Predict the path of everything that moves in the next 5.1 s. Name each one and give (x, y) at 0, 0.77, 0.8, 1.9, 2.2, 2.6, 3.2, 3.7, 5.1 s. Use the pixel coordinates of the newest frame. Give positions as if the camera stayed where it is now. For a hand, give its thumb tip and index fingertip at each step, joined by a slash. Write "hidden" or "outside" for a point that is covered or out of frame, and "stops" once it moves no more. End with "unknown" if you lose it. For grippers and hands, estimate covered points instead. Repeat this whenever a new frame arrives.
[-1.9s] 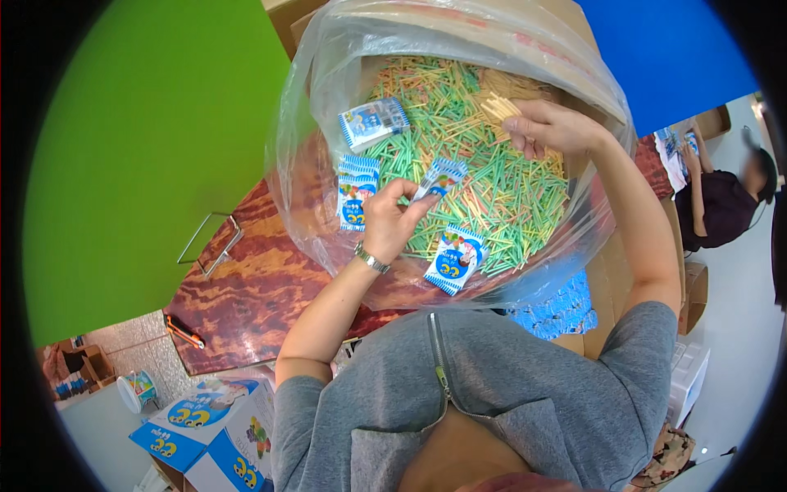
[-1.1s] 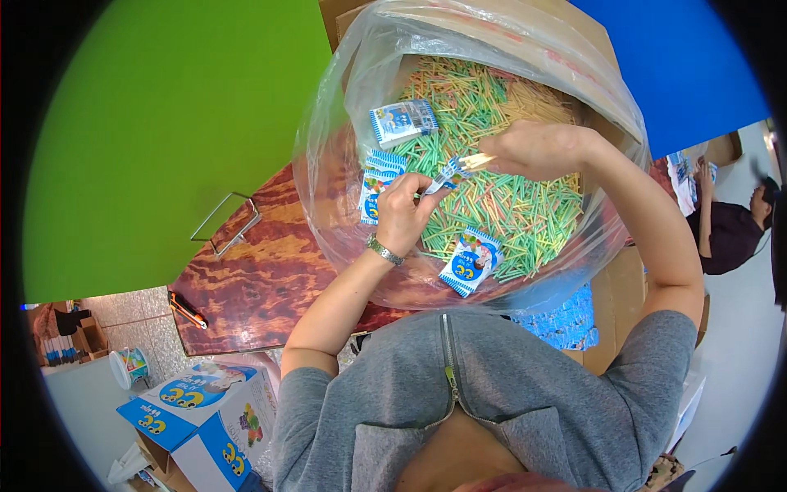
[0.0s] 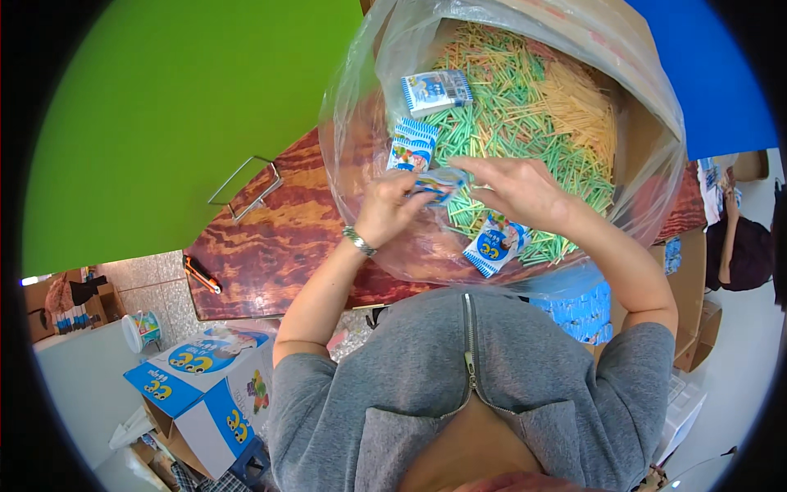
blue and white candy packet: (439, 183) (403, 173) (403, 173) (403, 173) (403, 173) (403, 173) (403, 173) (403, 173) hidden
blue and white candy packet: (496, 244) (489, 222) (490, 210) (492, 170) (490, 169) (484, 160) (479, 148) (478, 157) (405, 170)
bunch of yellow candy sticks: hidden hidden hidden hidden hidden (590, 88) (511, 134) (496, 154) hidden
left hand: (431, 196)/(422, 185) (467, 203)/(460, 177) (477, 209)/(470, 188) (484, 185)/(476, 188) (478, 184)/(472, 184) (479, 176)/(470, 176) (472, 164)/(460, 157) (470, 172)/(466, 151) (430, 202)/(427, 189)
right hand: (478, 193)/(470, 173) (522, 207)/(521, 200) (519, 204)/(519, 197) (582, 100)/(594, 79) (582, 103)/(591, 72) (592, 89)/(595, 65) (527, 143)/(537, 135) (513, 162)/(490, 105) (520, 224)/(522, 213)

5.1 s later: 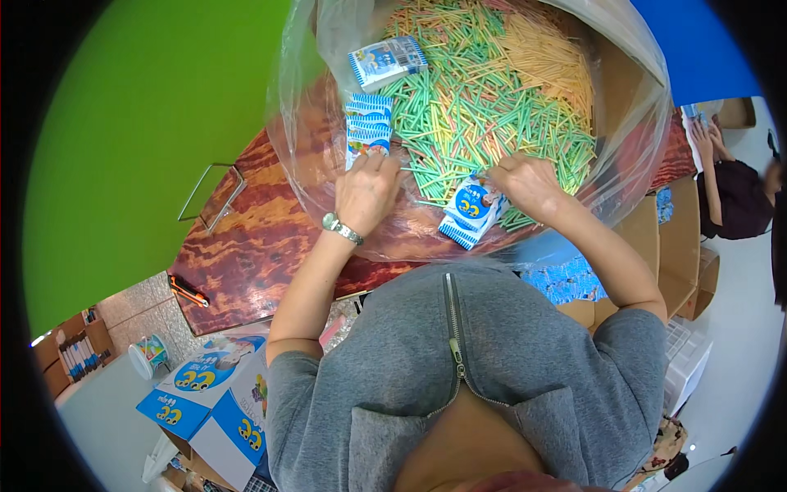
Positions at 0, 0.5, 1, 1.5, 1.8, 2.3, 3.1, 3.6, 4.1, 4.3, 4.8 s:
blue and white candy packet: (475, 199) (474, 163) (472, 151) (466, 146) (462, 145) (453, 131) (429, 126) (415, 140) (370, 187) (373, 180) (358, 181)
blue and white candy packet: (465, 229) (465, 229) (465, 229) (465, 229) (465, 229) (465, 229) (465, 229) (465, 229) (469, 210) (472, 207) (469, 175)
bunch of yellow candy sticks: hidden hidden hidden hidden hidden (526, 49) (466, 104) hidden hidden hidden hidden
left hand: (398, 179)/(393, 166) (463, 175)/(457, 176) (466, 167)/(451, 171) (462, 161)/(451, 163) (457, 159)/(448, 162) (449, 146)/(443, 151) (428, 141)/(417, 135) (429, 152)/(417, 133) (375, 191)/(365, 176) (375, 180)/(360, 161) (457, 183)/(451, 181)
right hand: (498, 189)/(499, 178) (488, 156)/(490, 146) (563, 50)/(566, 37) (562, 47)/(561, 25) (558, 33)/(557, 6) (530, 65)/(512, 67) (483, 116)/(491, 101) (445, 138)/(404, 96) (479, 197)/(485, 173) (486, 193)/(493, 179) (476, 161)/(480, 151)

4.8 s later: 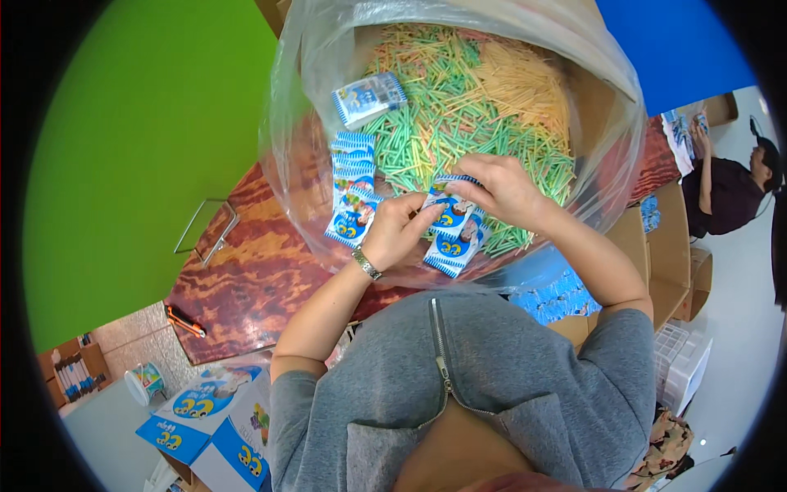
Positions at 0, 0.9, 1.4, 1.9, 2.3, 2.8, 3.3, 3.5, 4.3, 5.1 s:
blue and white candy packet: (450, 205) (437, 182) (440, 180) (432, 179) (422, 132) (442, 127) (437, 129) (439, 134) (414, 140) (405, 150)
bunch of yellow candy sticks: hidden hidden hidden (483, 53) (486, 86) hidden hidden hidden (461, 120) (436, 136)
left hand: (440, 213)/(434, 211) (431, 198)/(415, 200) (434, 196)/(419, 200) (426, 195)/(414, 199) (426, 140)/(426, 134) (435, 130)/(440, 126) (435, 134)/(440, 135) (436, 137)/(440, 142) (410, 155)/(409, 153) (392, 163)/(384, 161)
right hand: (456, 192)/(460, 182) (491, 80)/(491, 40) (521, 48)/(504, 27) (509, 46)/(509, 26) (485, 95)/(492, 113) (444, 152)/(439, 140) (438, 160)/(433, 150) (436, 165)/(433, 160) (454, 139)/(460, 150) (451, 154)/(466, 130)

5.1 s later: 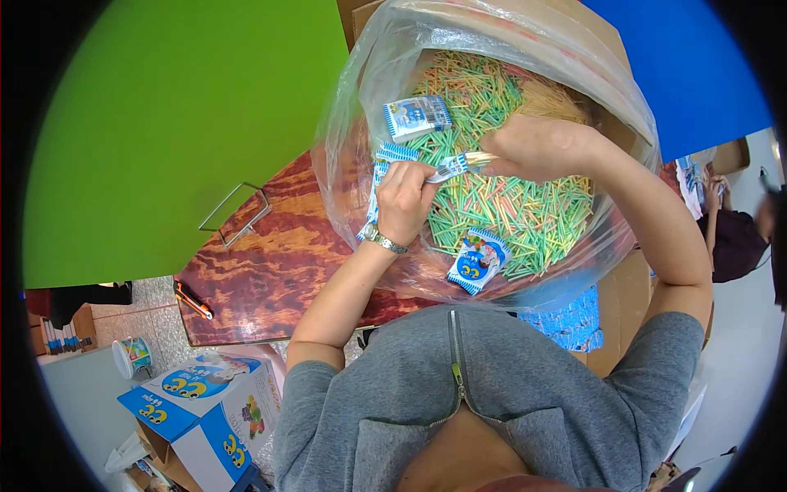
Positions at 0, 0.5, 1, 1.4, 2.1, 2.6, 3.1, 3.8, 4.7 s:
blue and white candy packet: (448, 169) (452, 164) (399, 233) (392, 226) (393, 204) (405, 202) (390, 203) stops
blue and white candy packet: (478, 260) (478, 260) (478, 260) (478, 260) (478, 260) (482, 252) (480, 217) (479, 204) (457, 144)
bunch of yellow candy sticks: (480, 159) (457, 156) hidden hidden hidden hidden hidden hidden hidden
left hand: (434, 179)/(429, 175) (448, 186)/(440, 177) (383, 227)/(379, 218) (394, 242)/(375, 215) (395, 218)/(370, 195) (411, 215)/(389, 184) (469, 228)/(469, 226) (469, 223)/(454, 221) (462, 154)/(463, 152)
right hand: (492, 176)/(506, 158) (483, 171)/(466, 121) (421, 228)/(413, 209) (407, 213)/(409, 200) (425, 199)/(423, 183) (503, 236)/(509, 230) (487, 210)/(493, 199) (535, 125)/(528, 117) (519, 139)/(524, 149)

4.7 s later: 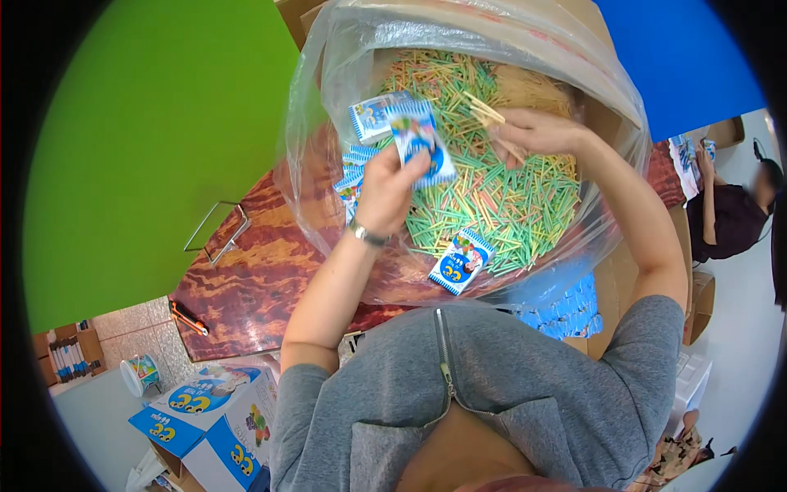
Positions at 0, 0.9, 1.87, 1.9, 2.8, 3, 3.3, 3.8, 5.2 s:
blue and white candy packet: (421, 144) (461, 134) (422, 166) (423, 167) (441, 156) (427, 163) (435, 173) (376, 219) (368, 217)
bunch of yellow candy sticks: (488, 116) (482, 194) (462, 153) (463, 153) (457, 143) (428, 154) hidden hidden hidden
left hand: (430, 153)/(432, 150) (456, 138)/(468, 138) (409, 181)/(403, 174) (408, 182)/(404, 174) (438, 173)/(427, 166) (432, 182)/(424, 170) (435, 195)/(432, 174) (367, 235)/(361, 215) (458, 246)/(453, 218)
right hand: (493, 130)/(500, 140) (461, 175)/(452, 179) (467, 169)/(484, 166) (469, 171)/(485, 165) (468, 141)/(429, 91) (480, 124)/(467, 106) (473, 166)/(464, 157) (398, 217)/(399, 212) (496, 226)/(495, 224)

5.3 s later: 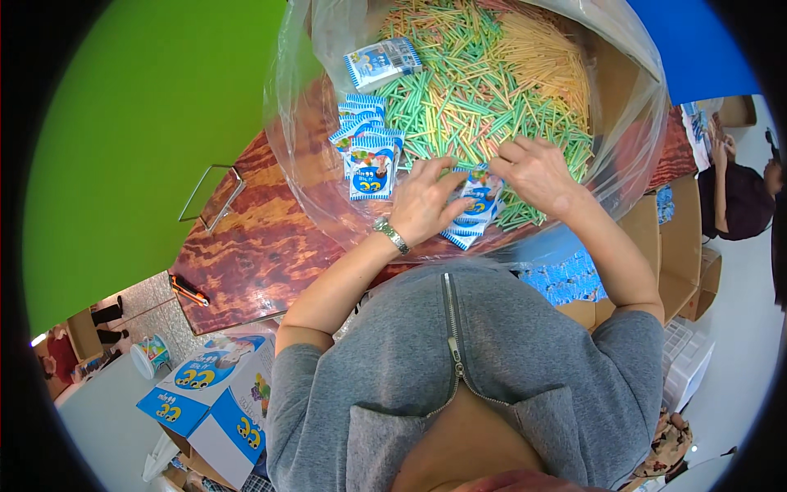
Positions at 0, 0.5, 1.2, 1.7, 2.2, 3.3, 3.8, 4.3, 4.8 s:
blue and white candy packet: (476, 197) (474, 159) (463, 129) (457, 116) (449, 112) (434, 114) (445, 118) (422, 120) (368, 172)
bunch of yellow candy sticks: hidden hidden hidden hidden (512, 65) (471, 90) (479, 99) hidden hidden
left hand: (467, 200)/(462, 172) (468, 170)/(464, 171) (459, 151)/(448, 155) (457, 139)/(447, 143) (446, 135)/(436, 135) (430, 130)/(415, 127) (422, 133)/(423, 124) (435, 127)/(423, 112) (369, 178)/(374, 169)
right hand: (507, 174)/(507, 170) (484, 150)/(492, 140) (523, 19)/outside (528, 12)/outside (505, 61)/(498, 75) (475, 106)/(495, 114) (493, 114)/(511, 104) (458, 100)/(457, 87) (436, 200)/(437, 183)

